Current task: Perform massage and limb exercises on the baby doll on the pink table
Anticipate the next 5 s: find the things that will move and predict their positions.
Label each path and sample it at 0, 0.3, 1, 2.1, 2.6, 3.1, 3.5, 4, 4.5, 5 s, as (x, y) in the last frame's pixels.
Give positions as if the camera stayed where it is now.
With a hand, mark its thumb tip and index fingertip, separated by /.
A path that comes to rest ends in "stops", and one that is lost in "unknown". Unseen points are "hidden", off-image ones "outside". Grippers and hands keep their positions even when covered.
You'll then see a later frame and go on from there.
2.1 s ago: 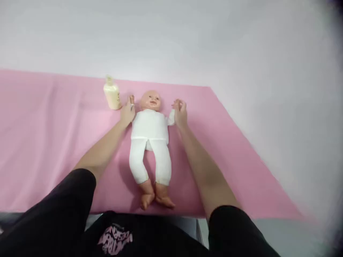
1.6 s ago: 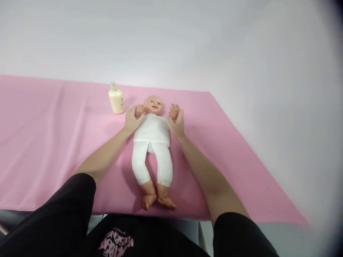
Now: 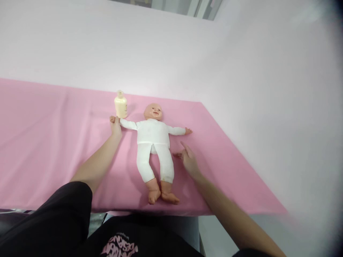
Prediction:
right hand: (181, 147)/(181, 140) (176, 165)/(180, 152) (172, 191)/(158, 184) (179, 161)/(164, 163) (183, 187)/(168, 181) (176, 143)/(165, 148) (175, 145)/(163, 148) (183, 184)/(169, 186) (199, 175)/(179, 175) (175, 142)/(168, 147)

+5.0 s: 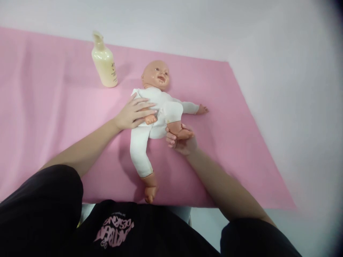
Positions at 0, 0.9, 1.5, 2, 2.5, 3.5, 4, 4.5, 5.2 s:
left hand: (149, 120)/(153, 113) (115, 91)/(128, 89) (142, 111)/(143, 96) (144, 112)/(146, 99) (101, 87)/(121, 84) (147, 117)/(152, 111) (105, 82)/(103, 75) (142, 102)/(147, 90) (146, 113)/(150, 102)
right hand: (179, 125)/(169, 131) (191, 192)/(162, 185) (188, 137)/(174, 146) (178, 129)/(167, 140) (186, 185)/(165, 181) (172, 126)/(162, 134) (194, 185)/(167, 176) (187, 158)/(165, 156) (177, 125)/(163, 129)

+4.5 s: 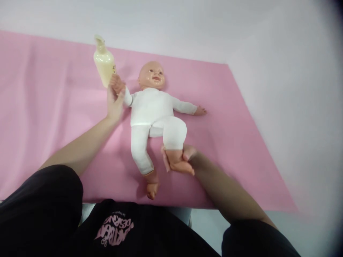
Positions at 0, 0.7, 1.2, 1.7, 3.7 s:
left hand: (142, 104)/(147, 92) (146, 114)/(150, 104) (112, 94)/(136, 91) (118, 93)/(117, 79) (143, 114)/(145, 98)
right hand: (186, 159)/(165, 157) (176, 126)/(163, 130) (178, 178)/(161, 177) (188, 154)/(169, 160) (191, 137)/(172, 146)

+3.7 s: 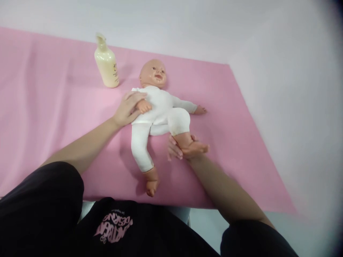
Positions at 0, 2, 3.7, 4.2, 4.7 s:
left hand: (144, 113)/(146, 97) (144, 114)/(148, 103) (121, 90)/(118, 75) (145, 117)/(150, 106) (125, 91)/(124, 80)

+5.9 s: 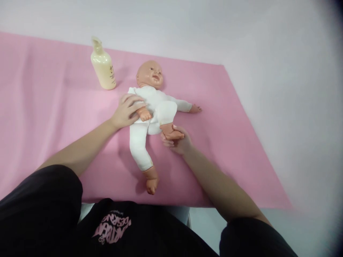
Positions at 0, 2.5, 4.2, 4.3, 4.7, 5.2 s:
left hand: (143, 115)/(146, 106) (128, 101)/(130, 88) (132, 104)/(133, 91) (139, 112)/(143, 101) (144, 117)/(147, 110) (101, 85)/(115, 83)
right hand: (169, 125)/(162, 130) (175, 165)/(158, 169) unknown

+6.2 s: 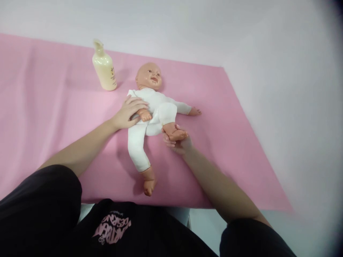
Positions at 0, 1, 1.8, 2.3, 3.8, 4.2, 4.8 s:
left hand: (143, 119)/(147, 109) (130, 101)/(128, 88) (138, 109)/(135, 96) (104, 86)/(104, 81) (122, 93)/(119, 81) (103, 86)/(109, 79) (115, 91)/(116, 80)
right hand: (174, 126)/(163, 131) (183, 136)/(165, 143) (175, 129)/(160, 136) (177, 175)/(159, 174) (175, 139)/(157, 141) (177, 169)/(158, 165) (184, 166)/(161, 161)

